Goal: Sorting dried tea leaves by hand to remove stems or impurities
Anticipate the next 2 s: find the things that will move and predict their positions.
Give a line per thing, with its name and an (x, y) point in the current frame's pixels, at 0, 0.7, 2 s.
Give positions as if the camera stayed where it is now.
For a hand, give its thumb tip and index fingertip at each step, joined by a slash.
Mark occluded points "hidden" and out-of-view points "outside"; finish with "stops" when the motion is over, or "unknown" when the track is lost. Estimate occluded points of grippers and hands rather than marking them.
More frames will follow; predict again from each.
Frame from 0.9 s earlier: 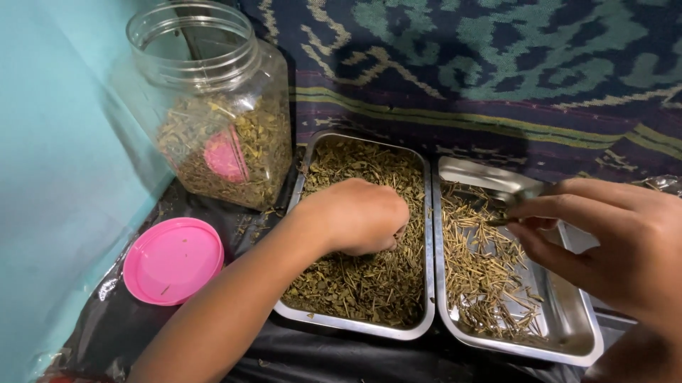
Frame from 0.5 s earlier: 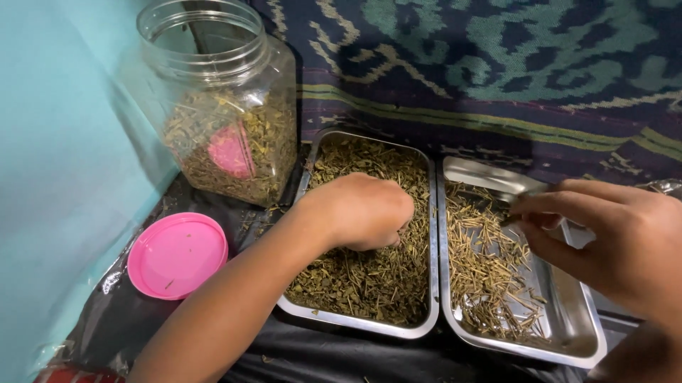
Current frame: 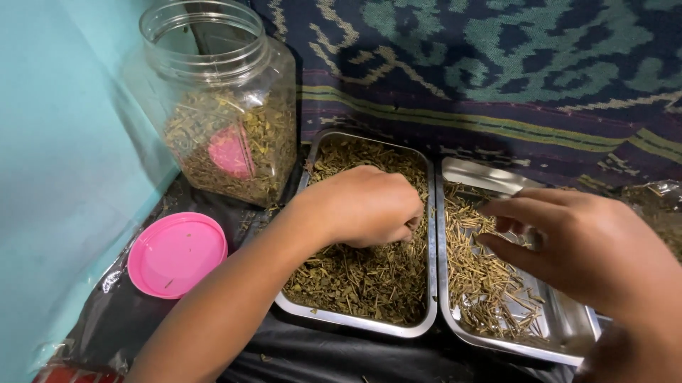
left hand: (400, 238)/(376, 239) (433, 234)/(452, 227) (376, 222)/(371, 235)
right hand: (486, 246)/(484, 216) (457, 254)/(461, 233) (459, 252)/(464, 231)

